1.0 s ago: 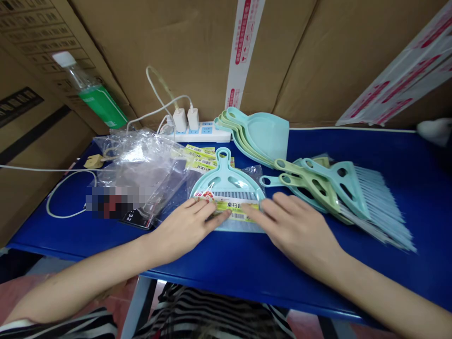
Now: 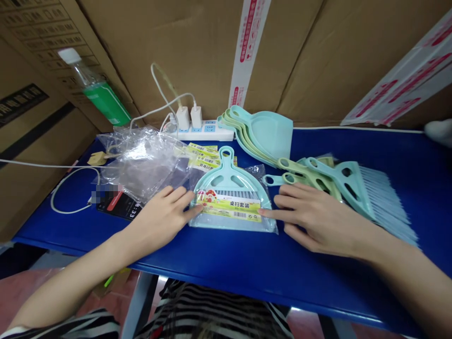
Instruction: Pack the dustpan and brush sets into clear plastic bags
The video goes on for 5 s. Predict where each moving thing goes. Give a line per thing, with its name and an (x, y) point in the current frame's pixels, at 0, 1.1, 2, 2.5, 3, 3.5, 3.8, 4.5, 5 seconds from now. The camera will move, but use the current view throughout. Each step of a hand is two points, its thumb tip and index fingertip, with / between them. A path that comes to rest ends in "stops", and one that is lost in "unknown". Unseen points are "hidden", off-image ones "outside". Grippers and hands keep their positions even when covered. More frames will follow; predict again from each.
bagged blue dustpan and brush set: (229, 196) (229, 196) (232, 199) (230, 197) (232, 199) (231, 198) (230, 199) (236, 205) (237, 207)
left hand: (188, 208)/(202, 205) (190, 203)/(194, 203) (196, 199)/(196, 202) (206, 215)/(219, 211) (193, 206)/(197, 211) (194, 200)/(192, 204) (191, 201)/(194, 206) (194, 219)/(207, 218) (200, 226)/(210, 234)
right hand: (278, 217)/(258, 217) (265, 208)/(268, 207) (274, 200)/(261, 203) (250, 224)/(239, 218) (269, 219)/(268, 228) (266, 214)/(271, 217) (265, 211)/(267, 213) (274, 204)/(260, 200) (277, 205)/(263, 202)

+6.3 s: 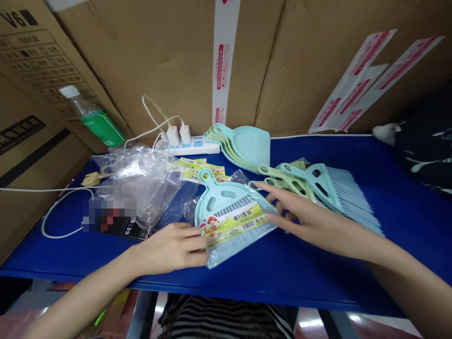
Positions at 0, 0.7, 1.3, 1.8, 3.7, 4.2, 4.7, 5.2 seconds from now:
bagged blue dustpan and brush set: (227, 218) (229, 216) (228, 215) (243, 195) hidden (313, 157) stops
light blue hand brush: (328, 186) (339, 193) (339, 205) (350, 224) (326, 214) (327, 228) (323, 234) (319, 231)
stack of green and blue brushes: (299, 189) (308, 199) (303, 213) (305, 223) (297, 217) (298, 223) (295, 231) (295, 231)
left hand: (205, 254)/(203, 258) (209, 262)/(208, 272) (205, 256)/(208, 267) (239, 233)/(244, 241) (236, 164)/(236, 167) (238, 165)/(235, 169) (237, 163)/(237, 169) (237, 167)/(245, 161)
right hand: (265, 212)/(249, 186) (284, 188)/(273, 170) (280, 198)/(271, 179) (294, 190)/(268, 179) unknown

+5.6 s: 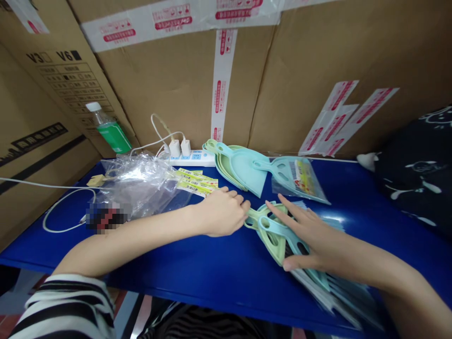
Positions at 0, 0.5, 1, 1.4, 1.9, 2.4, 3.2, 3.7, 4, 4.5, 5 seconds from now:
light blue dustpan: (247, 169) (247, 169) (247, 169) (247, 169) (249, 167) (247, 168) (209, 192) (198, 221) (205, 242) (203, 246) (206, 241)
light blue hand brush: (304, 243) (311, 237) (318, 236) (318, 234) (300, 221) (304, 221) (305, 220) (284, 215) (222, 237) (209, 230) (205, 235)
stack of green and blue brushes: (282, 247) (290, 251) (292, 246) (294, 243) (297, 251) (296, 251) (296, 251) (296, 251) (296, 251) (296, 251) (289, 222)
left hand: (242, 218)/(241, 207) (245, 214)/(249, 214) (249, 210)/(254, 210) (255, 223)/(258, 204) (243, 188)/(243, 191) (242, 187)/(238, 190) (207, 218)/(208, 221) (198, 257)/(197, 260) (205, 273)/(205, 275) (201, 278)/(200, 279) (179, 232)/(193, 217)
right hand: (272, 262)/(262, 205) (286, 244)/(273, 203) (288, 217)/(278, 212) (291, 216)/(279, 210) (279, 220)/(265, 220) (259, 231)/(253, 215) (264, 222)/(250, 205) (240, 224)/(230, 204) (178, 231)/(178, 211) (170, 219)/(172, 205) (247, 225)/(242, 197)

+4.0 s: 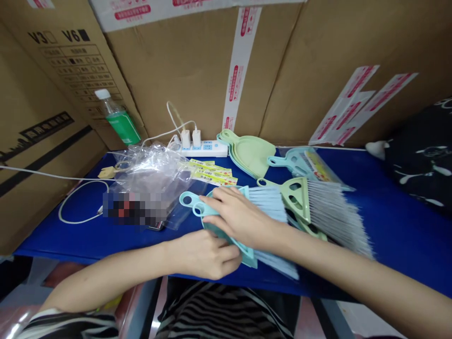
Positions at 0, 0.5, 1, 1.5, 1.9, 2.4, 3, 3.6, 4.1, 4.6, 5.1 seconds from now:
light blue dustpan: (230, 226) (232, 229) (230, 226) (234, 224) (238, 223) (239, 224) (238, 225) (237, 226) (235, 230) (226, 229) (227, 228)
light blue hand brush: (244, 221) (227, 217) (225, 221) (226, 221) (229, 220) (230, 222) (229, 223) (228, 223) (227, 227) (219, 225) (219, 225)
stack of green and blue brushes: (311, 207) (311, 207) (313, 203) (320, 201) (313, 201) stops
yellow-green label card: hidden hidden hidden hidden hidden hidden hidden hidden (219, 181) (213, 180) (238, 178)
left hand: (231, 255)/(230, 257) (232, 258)/(228, 260) (201, 219)/(213, 204) (200, 216)/(212, 210) (206, 218)/(213, 213) (206, 208)/(208, 211) (211, 220)/(203, 210) (214, 221)/(198, 214) (210, 223)/(197, 216) (203, 220)/(192, 214) (202, 214)/(193, 214)
right hand: (202, 217)/(198, 199) (189, 207)/(188, 194) (266, 210)/(258, 185) (275, 210)/(262, 191) (261, 224)/(248, 200) (239, 238)/(223, 213) (233, 252)/(218, 212) (233, 251)/(218, 212) (237, 232)/(224, 204) (222, 184)/(223, 180) (249, 182)/(233, 161)

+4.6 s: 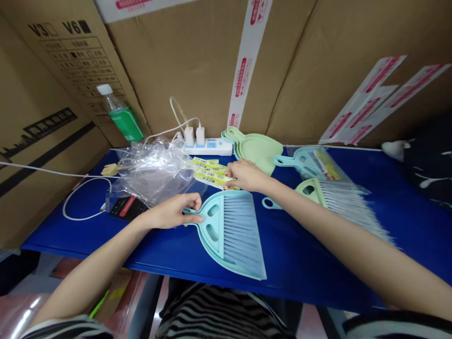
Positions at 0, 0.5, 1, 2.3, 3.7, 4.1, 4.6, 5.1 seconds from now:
stack of green and blue brushes: (323, 203) (323, 203) (323, 203) (323, 203) (330, 214) (331, 217) (335, 220) (332, 216)
yellow-green label card: (216, 179) (244, 179) (246, 207) (243, 228) stops
right hand: (226, 183)/(227, 179) (255, 183)/(238, 160) (260, 214)/(237, 207) (243, 232)/(238, 208) (279, 193)/(266, 190) (282, 196)/(273, 196) (289, 194)/(279, 191) (280, 199)/(279, 203)

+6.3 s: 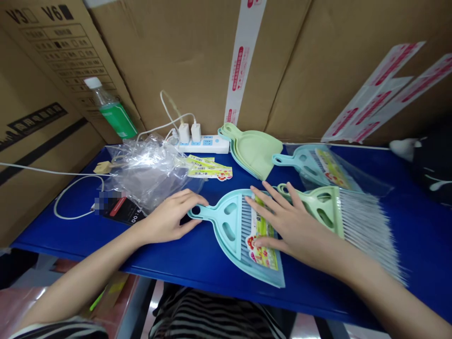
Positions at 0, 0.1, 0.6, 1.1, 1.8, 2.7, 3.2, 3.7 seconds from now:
stack of green and blue brushes: (336, 215) (336, 215) (336, 215) (338, 222) (338, 224) (341, 215) stops
yellow-green label card: (263, 234) (262, 233) (255, 229) stops
right hand: (250, 242)/(241, 200) (248, 242)/(240, 200) (252, 239)/(248, 200) (299, 207)/(277, 183) (293, 205)/(278, 180) (256, 237)/(248, 204) (254, 238)/(248, 205) (252, 240)/(245, 208)

